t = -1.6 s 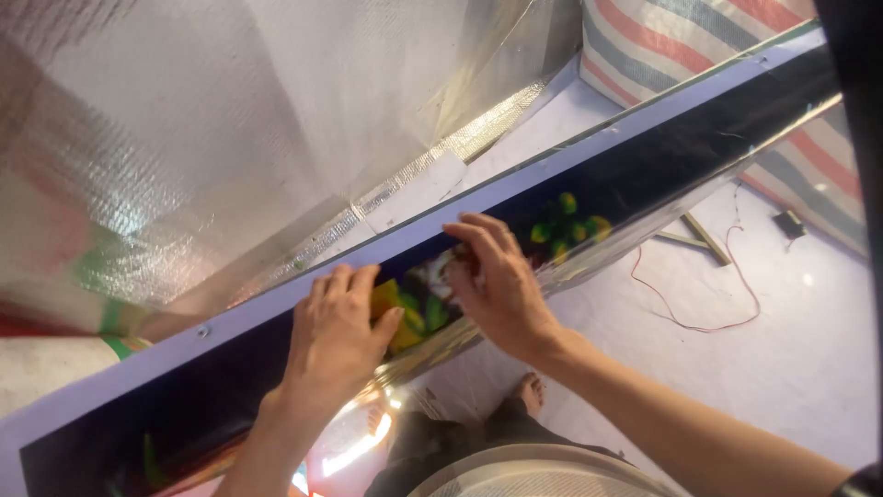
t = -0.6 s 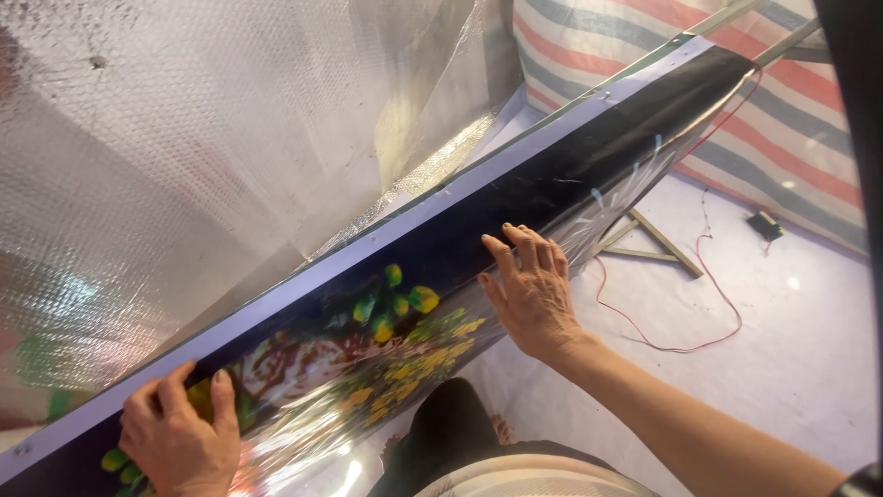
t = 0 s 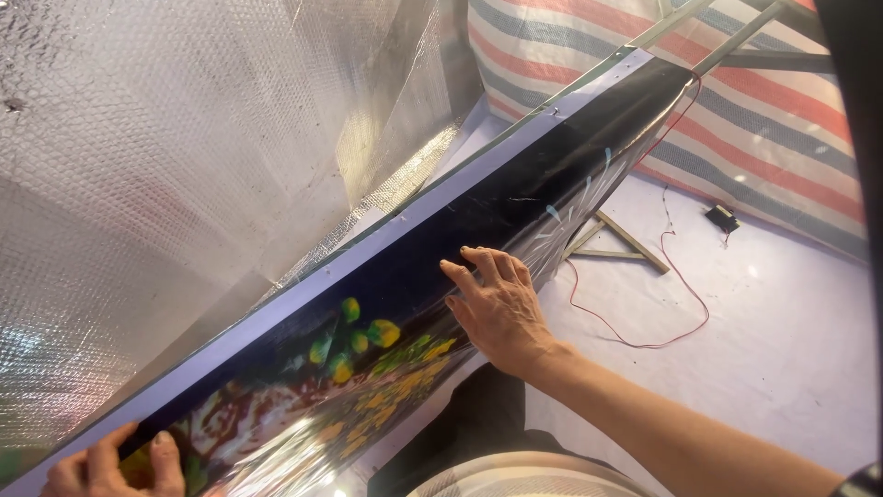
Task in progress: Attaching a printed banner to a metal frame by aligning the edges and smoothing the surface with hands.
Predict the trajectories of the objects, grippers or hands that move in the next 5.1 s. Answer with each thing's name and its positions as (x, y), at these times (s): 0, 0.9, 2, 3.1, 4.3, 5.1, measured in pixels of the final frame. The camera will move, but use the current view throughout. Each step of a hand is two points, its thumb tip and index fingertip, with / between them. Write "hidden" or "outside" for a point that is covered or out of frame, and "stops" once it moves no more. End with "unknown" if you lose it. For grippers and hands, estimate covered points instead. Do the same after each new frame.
dark printed banner with white border: (379, 311) (502, 210) (500, 189) (493, 192) (495, 210) (513, 192)
left hand: (163, 435)/(124, 430) (539, 139)/(527, 122) (550, 137)/(554, 128) (542, 126)/(543, 122) (545, 124)/(542, 123) (550, 111)/(548, 116)
right hand: (451, 300)/(443, 264) (569, 172)/(561, 166) (569, 115)/(562, 95) (560, 110)/(557, 95) (683, 73)/(687, 78) (689, 78)/(689, 76)

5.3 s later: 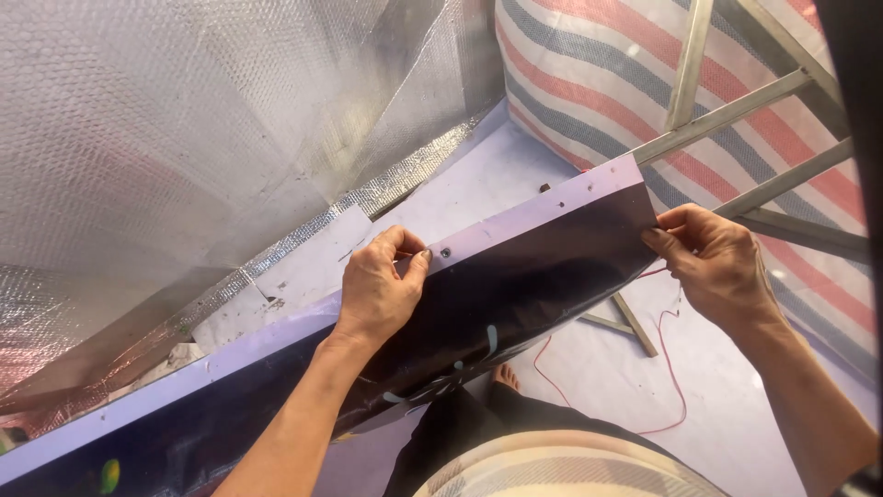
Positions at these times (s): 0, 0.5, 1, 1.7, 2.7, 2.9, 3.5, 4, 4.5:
left hand: (427, 254)/(425, 263) (426, 252)/(426, 260) (436, 244)/(420, 256) (434, 240)/(421, 253) (435, 240)/(422, 254) (436, 240)/(421, 254) (439, 238)/(426, 250) (439, 255)/(429, 270) (458, 248)/(453, 257)
right hand: (646, 235)/(648, 238) (633, 231)/(639, 235) (625, 234)/(636, 240) (605, 295)/(610, 282) (593, 309)/(587, 308) (578, 313)/(577, 313) (559, 335)/(565, 318) (581, 334)/(568, 336) (593, 313)/(586, 314)

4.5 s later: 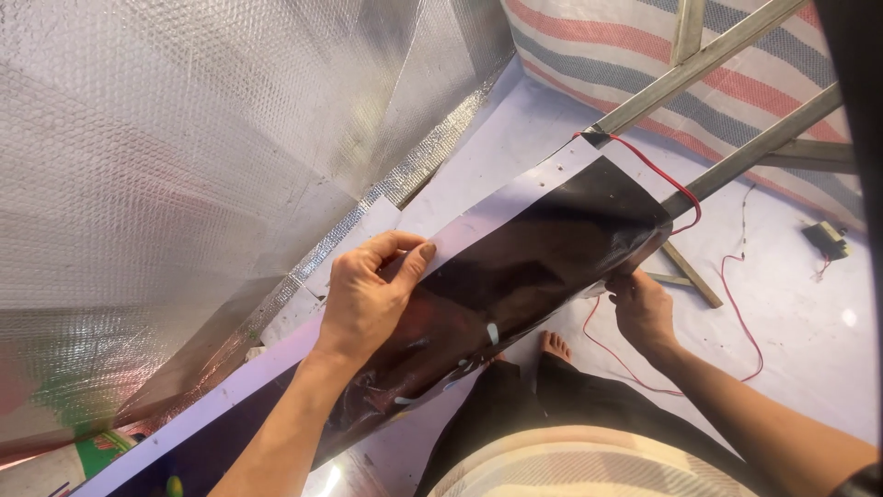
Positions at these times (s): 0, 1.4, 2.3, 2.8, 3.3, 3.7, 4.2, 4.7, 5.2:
left hand: (434, 249)/(432, 258) (431, 235)/(430, 255) stops
right hand: (619, 280)/(612, 282) (656, 232)/(658, 244) (662, 222)/(661, 215) (654, 216)/(655, 214) (639, 205)/(644, 217) (643, 202)/(650, 211) (629, 196)/(637, 207) (627, 195)/(635, 200) (609, 164)/(619, 155)

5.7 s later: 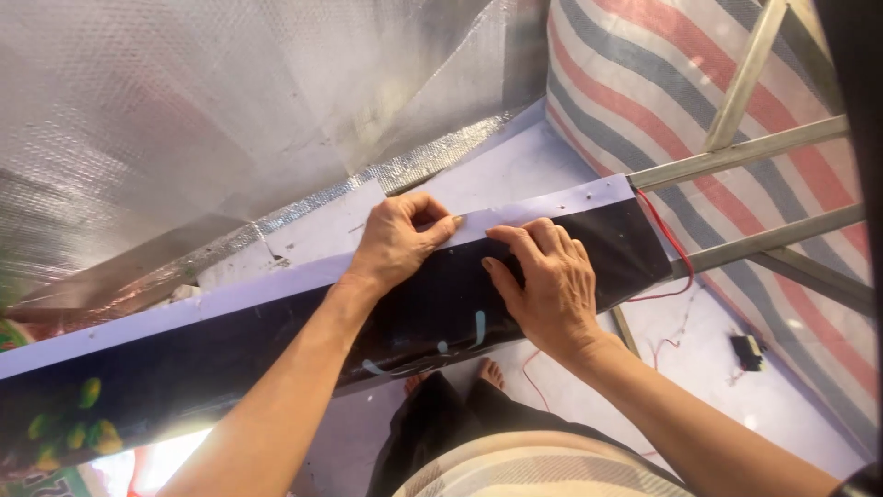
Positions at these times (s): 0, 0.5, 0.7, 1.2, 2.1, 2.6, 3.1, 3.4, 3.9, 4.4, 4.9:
dark printed banner with white border: (345, 324) (347, 321) (344, 318) (331, 319) (334, 308) (328, 312) (327, 314) (329, 315) (334, 321) (330, 321) (328, 317)
small silver screw: (459, 220) (447, 229) (442, 240) (437, 240) (434, 237) (433, 237) (432, 236) (433, 229) stops
left hand: (459, 222)/(455, 223) (434, 238)/(432, 227) (430, 253)/(431, 249) (430, 251)/(430, 249) (424, 246)/(428, 240) (423, 246)/(427, 242) (420, 243)/(425, 235) (423, 231)/(426, 225) (439, 233)/(441, 229) (430, 234)/(440, 228) (432, 234)/(439, 227)
right hand: (489, 262)/(492, 234) (485, 258)/(486, 227) (480, 259)/(485, 227) (446, 248)/(452, 234) (441, 243)/(452, 237) (434, 247)/(446, 242) (436, 233)/(446, 235) (434, 233)/(443, 234) (436, 230)/(448, 231) (443, 233)/(454, 229) (442, 235)/(442, 227)

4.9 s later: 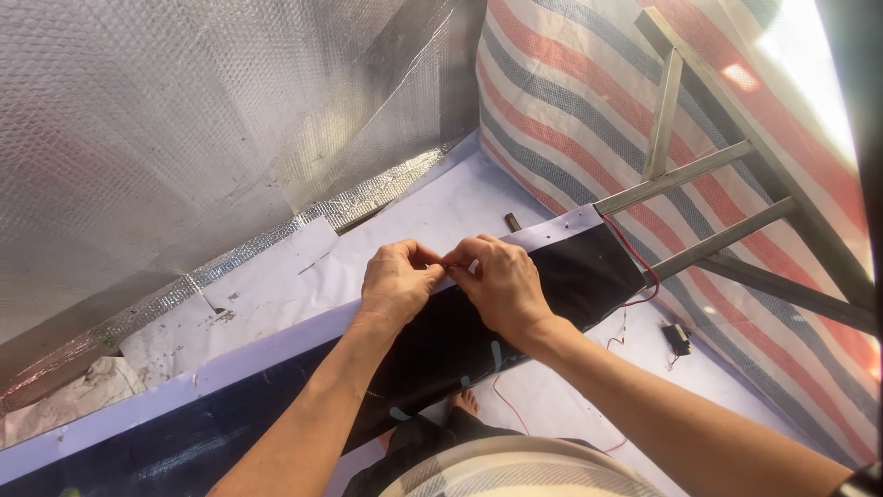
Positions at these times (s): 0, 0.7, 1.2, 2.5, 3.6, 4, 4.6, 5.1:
dark printed banner with white border: (345, 370) (337, 375) (327, 376) stops
left hand: (438, 273)/(442, 265) (438, 272)/(441, 265) (443, 270)/(446, 249) (439, 278)/(444, 268) (435, 270)/(442, 270) (434, 269)/(441, 271) (427, 267)/(438, 273) (420, 272)/(437, 268)

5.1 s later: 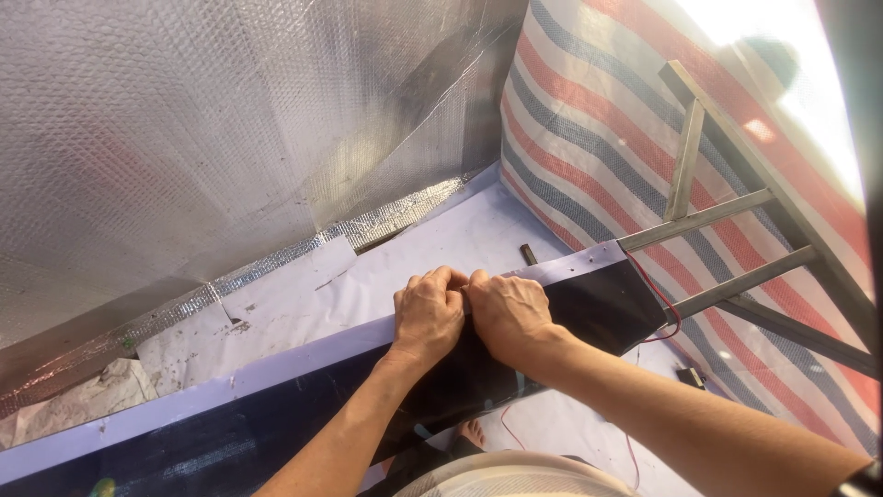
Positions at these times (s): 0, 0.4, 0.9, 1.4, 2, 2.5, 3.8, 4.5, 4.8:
dark printed banner with white border: (352, 384) (350, 387) (350, 392) (347, 395) (348, 393) (348, 394) (353, 390) (383, 380) (400, 381)
left hand: (449, 294)/(466, 291) (456, 293)/(458, 291) (452, 298)/(441, 315) (454, 296)/(440, 316) (454, 295)/(440, 316) (454, 295)/(442, 316) (449, 294)/(444, 303) (487, 299)/(467, 293) (490, 286)/(461, 279)
right hand: (483, 298)/(487, 301) (470, 292)/(488, 289) (462, 290)/(483, 303) (470, 293)/(492, 297) (483, 296)/(488, 304) (480, 294)/(490, 292) (480, 333)/(496, 285) stops

